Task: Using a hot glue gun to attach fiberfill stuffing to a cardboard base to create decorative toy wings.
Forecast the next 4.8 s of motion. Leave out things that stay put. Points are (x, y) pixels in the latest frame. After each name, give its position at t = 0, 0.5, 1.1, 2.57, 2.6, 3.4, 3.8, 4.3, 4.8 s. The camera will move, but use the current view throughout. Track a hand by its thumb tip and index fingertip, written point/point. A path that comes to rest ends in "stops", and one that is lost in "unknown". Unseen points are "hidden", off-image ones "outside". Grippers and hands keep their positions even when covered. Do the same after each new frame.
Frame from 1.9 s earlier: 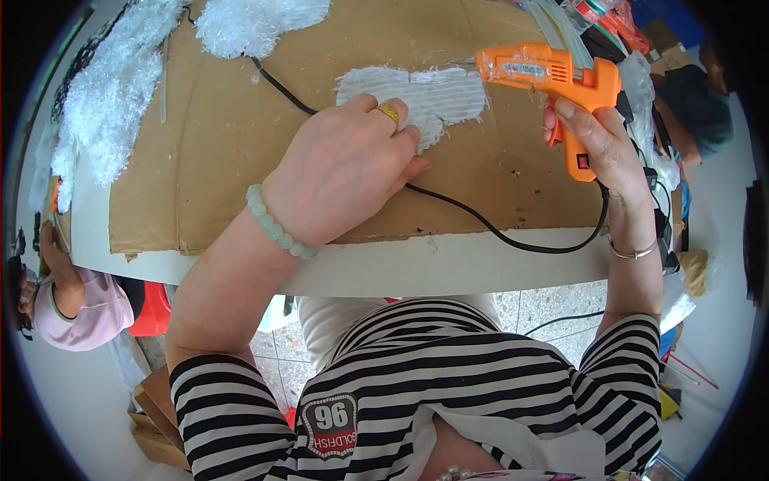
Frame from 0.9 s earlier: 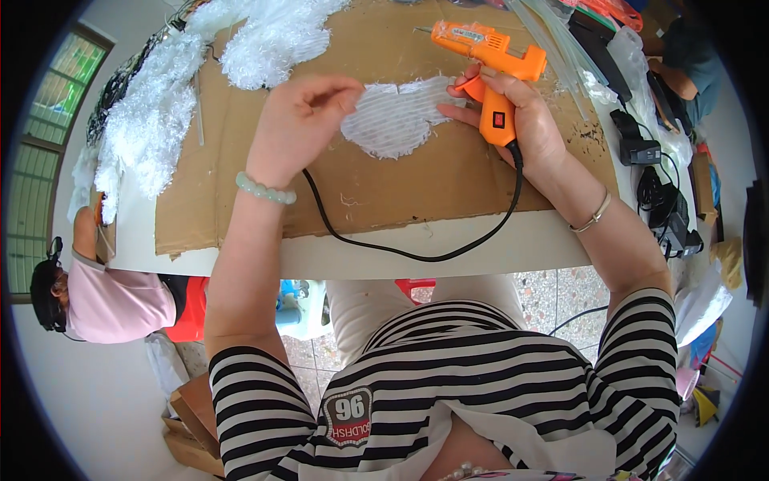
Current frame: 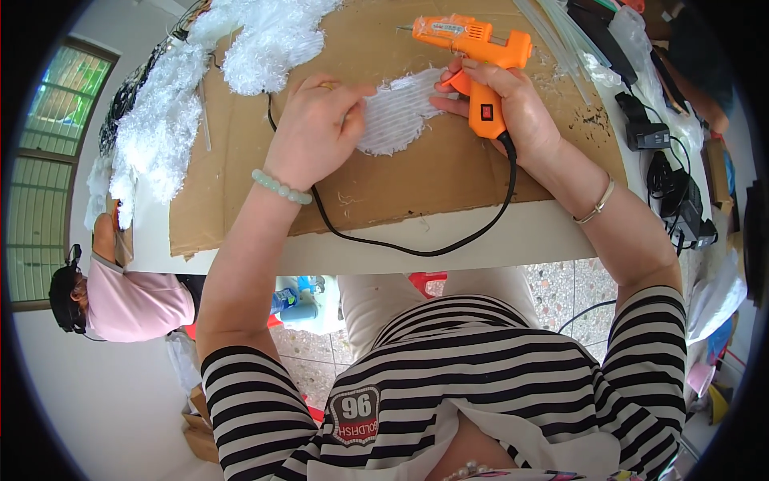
orange hot glue gun: (479, 53) (475, 54) (475, 56) (492, 51) (491, 50) (458, 62) (384, 110) (391, 107) (378, 115)
white fluffy fabric wing piece: (393, 109) (392, 112) (400, 116) (389, 116) (389, 116) (389, 116) (382, 126) (394, 125) (390, 127)
left hand: (355, 109)/(366, 97) (352, 98)/(369, 88) (378, 99)/(394, 93) (357, 91)/(374, 65) (337, 85)/(351, 58) (307, 113)/(310, 90) (308, 121)/(311, 116) stops
right hand: (472, 63)/(453, 68) (467, 64)/(449, 68) (468, 67)/(450, 67) (481, 58)/(464, 61) (481, 58)/(463, 61) (452, 76)/(432, 75) (381, 137)/(382, 133) (382, 140)/(398, 137) (369, 144)/(392, 143)

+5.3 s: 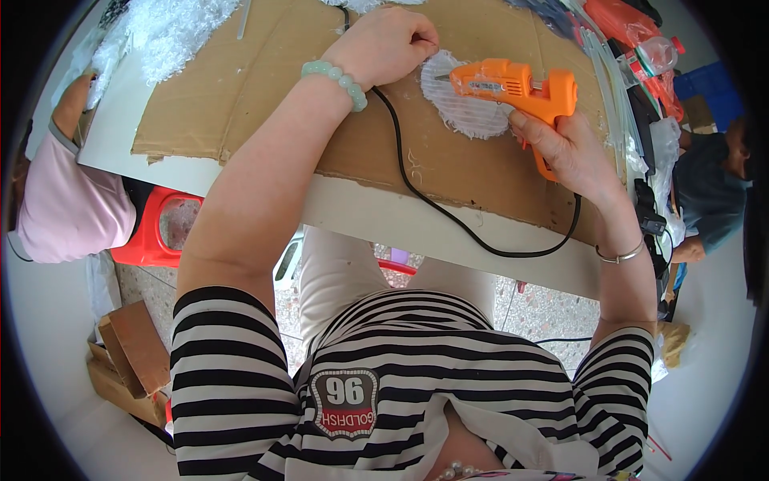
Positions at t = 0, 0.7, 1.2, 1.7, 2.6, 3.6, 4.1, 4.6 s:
orange hot glue gun: (530, 94) (540, 116) (550, 134) (573, 141) (582, 139) (572, 149) (556, 138) (541, 124)
right hand: (516, 116)/(520, 126) (528, 145)/(531, 145) (537, 160)/(539, 147) (560, 172)/(554, 160) (568, 158)/(564, 156) (558, 176)/(558, 167) (545, 164)/(546, 156) (531, 151)/(531, 146)

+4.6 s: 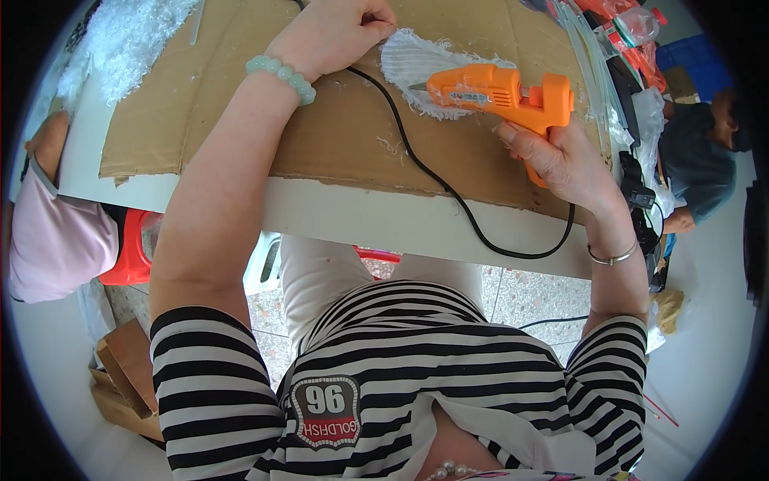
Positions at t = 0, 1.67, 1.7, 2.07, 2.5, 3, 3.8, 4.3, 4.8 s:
orange hot glue gun: (514, 102) (578, 49) (579, 49) (587, 54) (595, 57) (592, 56) (586, 55) stops
white fluffy fabric wing piece: hidden (461, 68) (463, 68) (463, 67) (463, 67) (463, 67) (463, 67) (491, 71) (541, 80)
right hand: (504, 133)/(505, 127) (567, 51)/(551, 46) (567, 51)/(550, 45) (572, 59)/(552, 50) (578, 66)/(557, 55) (575, 66)/(555, 56) (570, 65)/(551, 57) (568, 62)/(551, 53) (562, 57)/(555, 45)

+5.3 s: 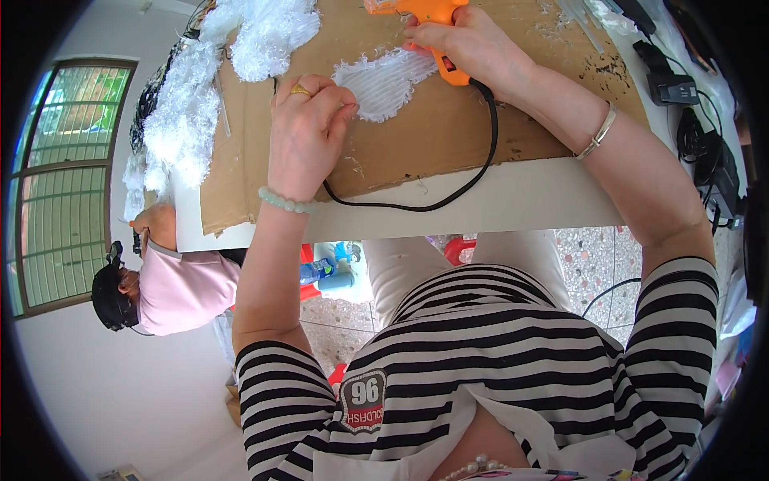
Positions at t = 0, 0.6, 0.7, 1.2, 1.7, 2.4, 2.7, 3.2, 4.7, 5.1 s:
left hand: (346, 108)/(347, 93) (358, 119)/(354, 110) (358, 118)/(356, 110) (326, 74)/(315, 63) (369, 95)/(364, 92) (382, 80)/(371, 68) (328, 71)/(318, 64) (374, 131)/(369, 109) (314, 96)/(329, 77) (305, 84)/(315, 57)

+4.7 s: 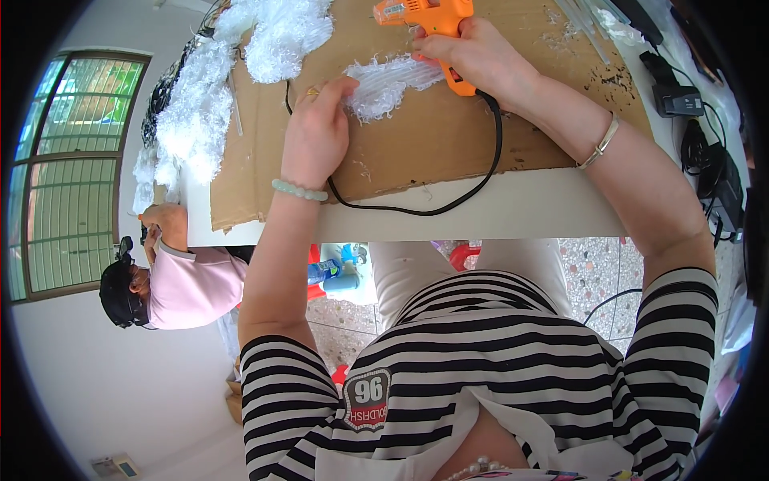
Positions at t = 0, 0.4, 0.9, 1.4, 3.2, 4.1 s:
orange hot glue gun: (437, 19) (440, 18) (436, 18) (436, 17) (477, 66) (473, 75)
white fluffy fabric wing piece: (387, 85) (387, 85) (387, 85) (386, 83) (372, 95) (368, 105)
left hand: (328, 99)/(342, 81) (319, 87)/(330, 61) (327, 87)/(346, 60) (325, 86)/(350, 64) (361, 90)/(359, 79) (358, 95)/(357, 93)
right hand: (415, 45)/(416, 44) (419, 44)/(419, 42) (416, 47)/(416, 46) (417, 44)/(416, 44) (457, 89)/(468, 82) (459, 99)/(475, 98)

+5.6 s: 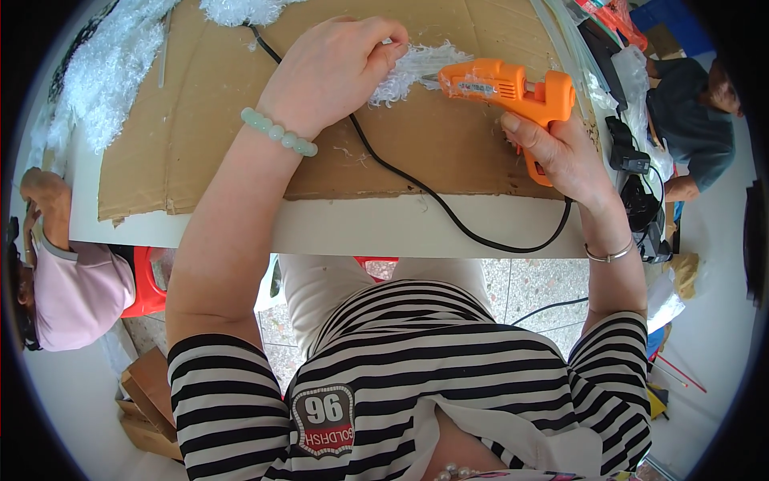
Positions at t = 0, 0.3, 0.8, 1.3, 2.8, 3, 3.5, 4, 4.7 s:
orange hot glue gun: (523, 96) (538, 98) (607, 109) (632, 140) (631, 126) (549, 121) (542, 272) stops
white fluffy fabric wing piece: (412, 69) (418, 68) (436, 63) (454, 63) (359, 154) (309, 206) (332, 256) (353, 266) (359, 266)
left hand: (396, 48)/(393, 48) (389, 41)/(396, 43) (400, 39)/(412, 36) (443, 45)/(444, 25) (346, 115)/(350, 70) (278, 176)/(274, 135) (321, 245)/(307, 201) (338, 259)/(325, 219) (349, 264)/(341, 224)
right hand: (505, 118)/(507, 110) (518, 120)/(518, 113) (603, 122)/(573, 118) (605, 143)/(576, 126) (592, 152)/(601, 120) (554, 149)/(568, 115) (435, 262)/(407, 198) (391, 214)/(387, 195) (402, 252)/(402, 239)

